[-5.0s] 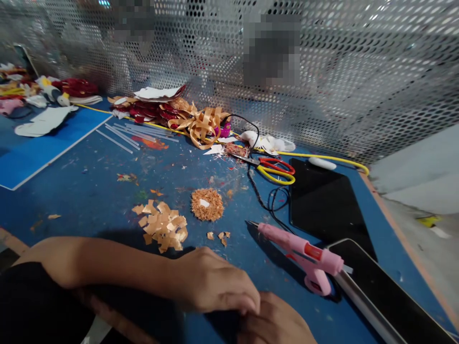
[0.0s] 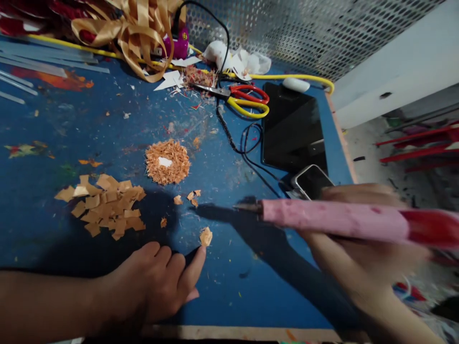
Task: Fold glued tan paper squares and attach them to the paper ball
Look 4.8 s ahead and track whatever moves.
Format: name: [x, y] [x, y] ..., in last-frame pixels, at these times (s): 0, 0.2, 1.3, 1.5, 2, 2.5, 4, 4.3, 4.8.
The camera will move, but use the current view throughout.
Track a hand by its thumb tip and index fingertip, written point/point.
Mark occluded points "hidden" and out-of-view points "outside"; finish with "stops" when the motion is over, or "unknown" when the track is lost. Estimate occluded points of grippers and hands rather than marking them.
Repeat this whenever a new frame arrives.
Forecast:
pink hot glue gun: hidden [287, 197] [271, 196] stops
tan paper square: [206, 236] [206, 236] [206, 236] [206, 236] [208, 239] [209, 252] [209, 249] [208, 246] [212, 240]
left hand: [197, 286]/[204, 249] [195, 284]/[204, 251] [193, 285]/[202, 259] [189, 289]/[202, 266] [200, 289]/[200, 295] [220, 259]/[214, 274] [213, 253]/[212, 274] [218, 257]/[212, 271] [213, 257]/[215, 258]

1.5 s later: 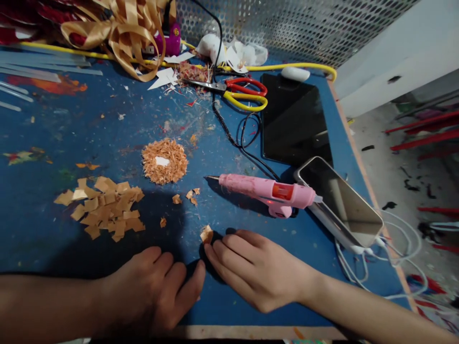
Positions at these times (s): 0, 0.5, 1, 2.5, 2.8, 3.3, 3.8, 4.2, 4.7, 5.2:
tan paper square: [207, 233] [208, 238] [210, 252] [210, 249] [210, 247] [214, 242] stops
left hand: [191, 289]/[203, 266] [200, 290]/[201, 295] [219, 258]/[214, 274] [212, 253]/[212, 274] [217, 257]/[212, 271] [212, 257]/[214, 257] [215, 261]/[208, 231] [215, 262]/[208, 236] [214, 256]/[206, 232] [208, 256]/[209, 234]
right hand: [223, 269]/[209, 255] [229, 262]/[212, 251] [227, 284]/[219, 274] [230, 265]/[222, 266] [230, 267]/[221, 266] [230, 264]/[227, 271] [226, 262]/[226, 269] [223, 256]/[223, 265] [220, 255]/[234, 264] [219, 257]/[237, 266]

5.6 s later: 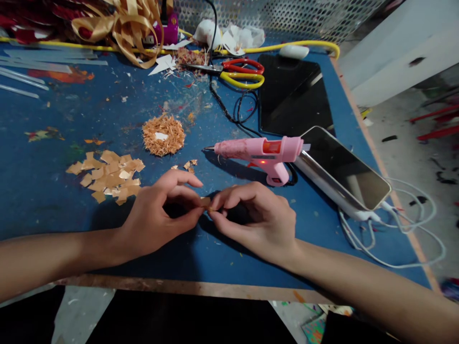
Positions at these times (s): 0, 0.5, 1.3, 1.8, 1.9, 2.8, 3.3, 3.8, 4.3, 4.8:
pink hot glue gun: [262, 150] [262, 150] [262, 150] [262, 150] [262, 150] [262, 150] [262, 150] [262, 150] [262, 150] [297, 193]
tan paper square: [206, 204] [206, 204] [207, 206] [207, 204] [207, 202] [205, 205] [195, 198] [183, 178] [181, 175] [181, 175]
left hand: [201, 211]/[200, 188] [203, 211]/[199, 188] [199, 216]/[205, 199] [201, 209]/[197, 189] [202, 209]/[197, 188] [195, 214]/[201, 199] [185, 200]/[190, 195] [178, 175]/[184, 171] [188, 241]/[198, 222] [191, 243]/[202, 214]
right hand: [211, 213]/[225, 212] [210, 213]/[225, 215] [215, 208]/[230, 211] [212, 209]/[226, 212] [214, 209]/[229, 210] [210, 215]/[220, 215] [228, 204]/[238, 208] [225, 215]/[222, 221] [261, 166]/[285, 141] [280, 187]/[282, 190]

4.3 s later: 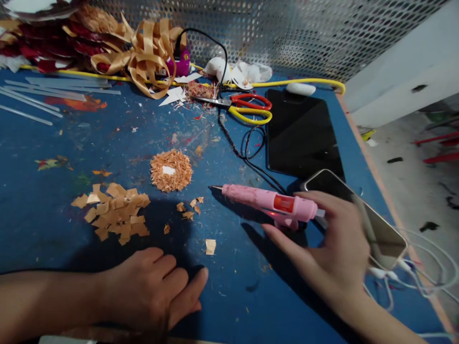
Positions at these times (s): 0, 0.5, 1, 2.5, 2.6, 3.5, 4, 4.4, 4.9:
pink hot glue gun: [273, 203] [315, 272] [295, 285] hidden [422, 208] [264, 196] stops
tan paper square: [210, 247] [210, 247] [210, 247] [210, 247] [210, 247] [210, 247] [215, 258] [213, 271] [210, 271]
left hand: [194, 294]/[205, 272] [196, 293]/[208, 259] [197, 291]/[207, 256] [195, 290]/[205, 256] [194, 291]/[205, 256] [195, 287]/[205, 259] [192, 263]/[193, 263] [199, 282]/[212, 283] [207, 282]/[206, 280]
right hand: [273, 217]/[299, 199] [295, 253]/[297, 252] [278, 253]/[274, 254] unknown

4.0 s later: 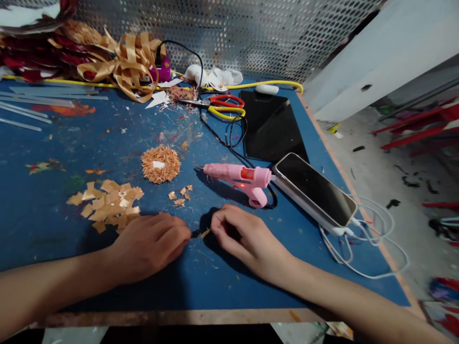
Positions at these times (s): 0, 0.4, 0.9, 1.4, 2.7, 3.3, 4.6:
tan paper square: [205, 233] [204, 243] [201, 244] [201, 246] [202, 246] [203, 249] [198, 244]
left hand: [185, 239]/[187, 239] [191, 251]/[203, 250] [198, 250]/[199, 251] [200, 253]/[197, 256] [194, 246]/[197, 248] [192, 247]/[178, 240] [189, 243]/[174, 233]
right hand: [216, 227]/[218, 238] [214, 240]/[218, 251] [212, 241]/[218, 252] [205, 253]/[213, 251] [208, 249]/[228, 263] [208, 251]/[234, 265] [209, 260]/[206, 266]

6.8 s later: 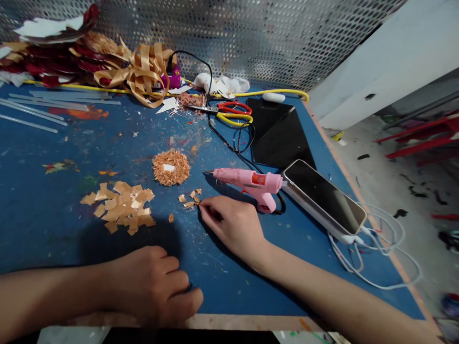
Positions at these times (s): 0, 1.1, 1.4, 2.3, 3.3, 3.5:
tan paper square: hidden hidden hidden hidden [242, 190] [231, 169]
left hand: [188, 299]/[193, 294] [183, 298]/[181, 282] [189, 293]/[181, 293] [145, 196]/[142, 200] [250, 197]/[237, 183] [235, 174]/[223, 170]
right hand: [203, 205]/[201, 209] [212, 241]/[199, 238] [220, 254]/[206, 252] [289, 221]/[305, 194] [236, 213]/[230, 221] [226, 219]/[223, 227]

